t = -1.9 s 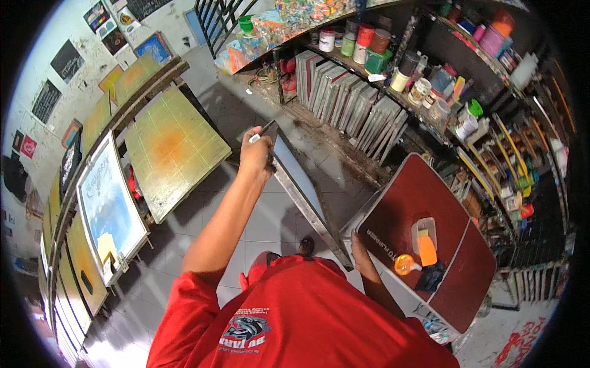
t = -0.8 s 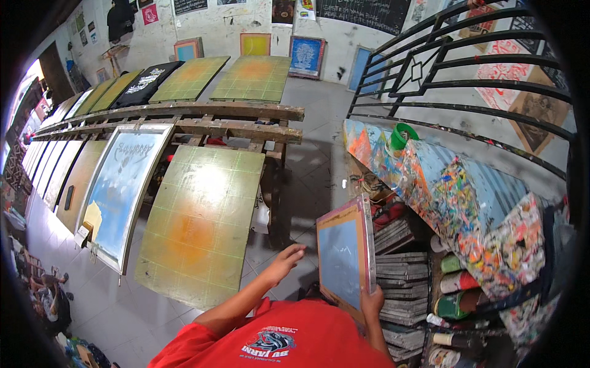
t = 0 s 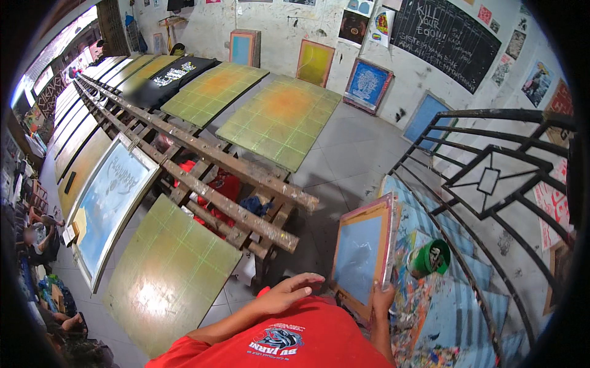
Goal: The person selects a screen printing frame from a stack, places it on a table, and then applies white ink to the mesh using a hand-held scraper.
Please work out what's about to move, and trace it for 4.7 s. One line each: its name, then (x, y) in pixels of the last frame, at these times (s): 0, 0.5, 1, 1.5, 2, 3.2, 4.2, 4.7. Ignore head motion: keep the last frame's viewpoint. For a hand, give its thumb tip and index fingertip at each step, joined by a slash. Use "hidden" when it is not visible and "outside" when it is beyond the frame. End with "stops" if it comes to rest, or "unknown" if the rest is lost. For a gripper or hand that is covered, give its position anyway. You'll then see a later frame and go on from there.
light blue screen frame with orange border: (362, 255) (373, 196) (379, 149) (375, 115) (352, 89) (267, 47) (236, 41) (231, 43)
left hand: (311, 290)/(321, 279) (357, 197)/(360, 193) (369, 132)/(370, 134) (368, 76)/(366, 78) (342, 76)/(338, 77) (266, 98)/(268, 101) (208, 70)/(207, 72) (190, 56)/(189, 57)
right hand: (376, 283)/(382, 283) (393, 203)/(395, 204) (399, 150)/(401, 151) (392, 114)/(395, 115) (366, 85)/(367, 86) (277, 43)/(279, 44) (241, 37)/(243, 38) (234, 40)/(236, 40)

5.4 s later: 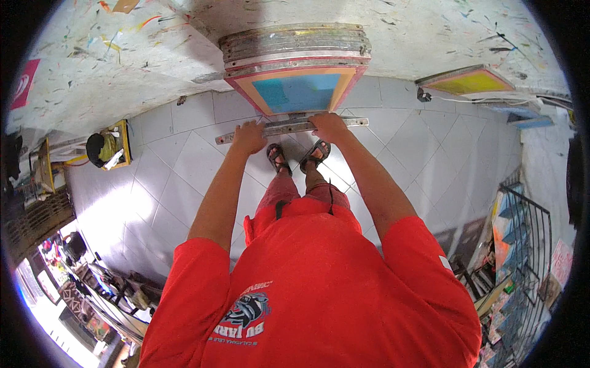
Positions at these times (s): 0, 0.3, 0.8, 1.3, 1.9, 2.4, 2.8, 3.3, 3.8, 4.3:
light blue screen frame with orange border: (292, 128) (293, 143) (294, 156) (296, 151) (296, 167) (303, 174) (304, 166) (303, 160) stops
blue screen frame with teal patch: (297, 92) (297, 92) (296, 92) (296, 94) (305, 132) (302, 139) (303, 132) (303, 128) (304, 157) (304, 156)
pink-edged screen frame with yellow patch: hidden hidden hidden (288, 65) (288, 65) (288, 65) (288, 65) (286, 64) (292, 103) (297, 106)
left hand: (265, 139)/(261, 123) (271, 173)/(272, 160) (275, 198)/(275, 186) (259, 167)/(248, 150) (242, 146)/(248, 152) (247, 156)/(237, 165) (257, 113)/(239, 97) (260, 92)/(254, 69) (269, 156)/(259, 137) (259, 89)/(249, 69)
right hand: (314, 134)/(313, 121) (326, 127)/(328, 112) (318, 87)/(316, 63) (317, 102)/(316, 74) (318, 170)/(322, 148) (328, 179)/(326, 162) (338, 168)/(336, 150) (347, 162)/(350, 144) (358, 152)/(361, 135) (368, 142)/(370, 128)

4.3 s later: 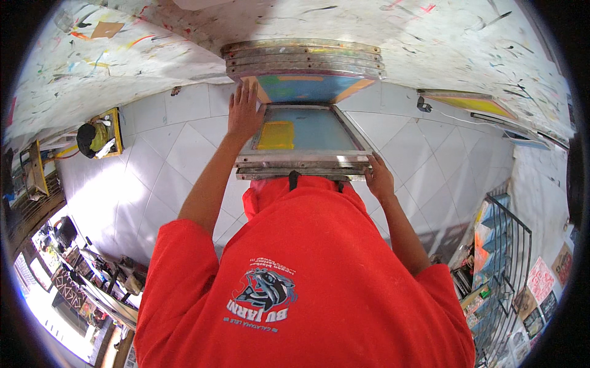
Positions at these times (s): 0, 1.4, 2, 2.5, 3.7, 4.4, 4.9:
pink-edged screen frame with yellow patch: (302, 133) (305, 160) (308, 160) stops
blue screen frame with green patches: (304, 87) (304, 126) (307, 126) (310, 126) (313, 146) stops
dark blue screen frame with orange border: hidden (303, 81) (307, 80) (305, 95) (317, 125) stops
pale screen frame with lettering stencil: hidden hidden hidden (302, 73) (307, 73) (308, 107) (308, 110)
left hand: (264, 107)/(254, 85) (272, 170)/(265, 151) (270, 87)/(265, 59) (267, 111)/(264, 94) (275, 80)/(272, 54) (274, 131)/(272, 123) (273, 136)/(273, 126)
right hand: (367, 170)/(371, 156) (366, 176)/(369, 163) (370, 179)/(376, 165) (368, 177)/(379, 160) (373, 182)/(385, 167) stops

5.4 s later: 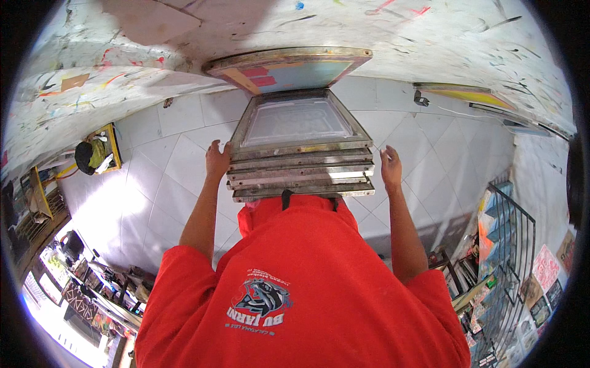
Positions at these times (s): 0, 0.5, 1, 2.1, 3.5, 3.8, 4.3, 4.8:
pale screen frame with lettering stencil: (298, 122) (298, 123) (300, 117) (304, 116) (304, 115) (306, 114) (311, 111) (332, 116)
screen frame with red patches: (290, 73) (290, 73) (290, 73) (290, 73) (297, 65) (304, 61) stops
left hand: (229, 147)/(219, 142) (230, 145)/(232, 149) (227, 139)/(229, 139) (232, 131)/(234, 129) (235, 129)/(237, 129) (235, 126)/(238, 127) (239, 122)/(243, 124) (271, 148)/(247, 130)
right hand: (382, 151)/(387, 147) (359, 129)/(364, 138) (360, 124)/(361, 131) (365, 104)/(374, 94) (329, 68)/(329, 51) (378, 107)/(394, 105) (353, 116)/(342, 118) (365, 119)/(360, 120)

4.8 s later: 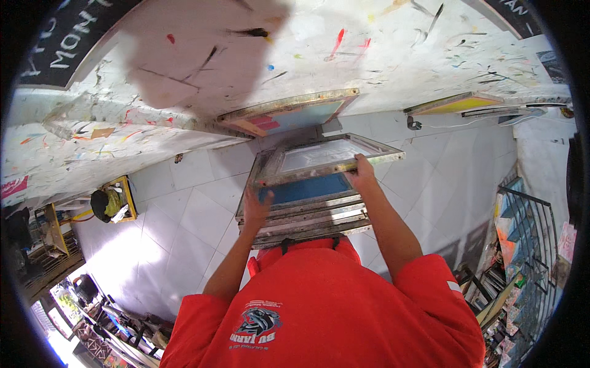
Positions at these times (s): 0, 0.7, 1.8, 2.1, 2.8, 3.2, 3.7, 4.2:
light blue screen frame with orange border: (308, 236) (307, 229) (303, 163) (302, 159) (300, 154) stops
blue screen frame with teal patch: (306, 227) (303, 222) (305, 157) (304, 145) (307, 138) (307, 143) hidden hidden
pink-edged screen frame with yellow patch: (304, 219) (301, 214) (302, 149) (300, 134) (302, 129) (303, 131) hidden hidden
blue screen frame with green patches: (303, 211) (300, 208) (299, 142) (298, 127) (299, 121) (301, 122) hidden hidden
dark blue screen frame with orange border: (304, 190) (295, 182) (297, 135) (297, 120) (296, 114) (298, 113) hidden hidden
pale screen frame with lettering stencil: (324, 157) (395, 170) (413, 246) (407, 253) (404, 256) (413, 251) (455, 248) (515, 250)
left hand: (272, 193)/(250, 180) (287, 221)/(287, 199) (278, 176)/(268, 135) (275, 162)/(264, 119) (276, 150)/(265, 117) (324, 164)/(312, 145) (429, 195)/(420, 204) (502, 193)/(496, 193)
right hand: (355, 154)/(351, 156) (444, 192)/(437, 190) (434, 277)/(429, 271) (425, 286)/(421, 278) (419, 289)/(415, 281) (421, 292)/(416, 288) (456, 283)/(452, 279) (474, 275)/(471, 274)

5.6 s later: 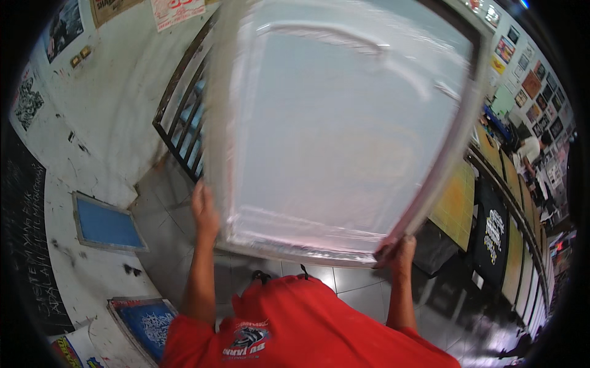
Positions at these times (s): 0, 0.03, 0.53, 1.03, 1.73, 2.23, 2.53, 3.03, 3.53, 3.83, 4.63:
pale screen frame with lettering stencil: (343, 133) (346, 131) (429, 119) (439, 91) (423, 56) (414, 47) (414, 44) (411, 44) (412, 48) (419, 52) (423, 54)
left hand: (203, 190)/(202, 181) (210, 175)/(210, 165) (227, 172)/(226, 172) (207, 205)/(204, 209) (319, 77)/(321, 79) (351, 37)/(355, 41) (368, 31)/(373, 36) (376, 44)/(376, 52) (384, 46)/(382, 52) (396, 50)/(395, 55) (405, 50)/(402, 55)
right hand: (399, 233)/(395, 233) (406, 234)/(400, 233) (445, 197)/(443, 204) (430, 145)/(430, 154) (405, 73)/(413, 89) (406, 57)/(407, 66) (404, 50)/(409, 58) (411, 52)/(413, 56) (418, 54)/(418, 56) (424, 56)/(423, 58) (440, 65)/(438, 66)

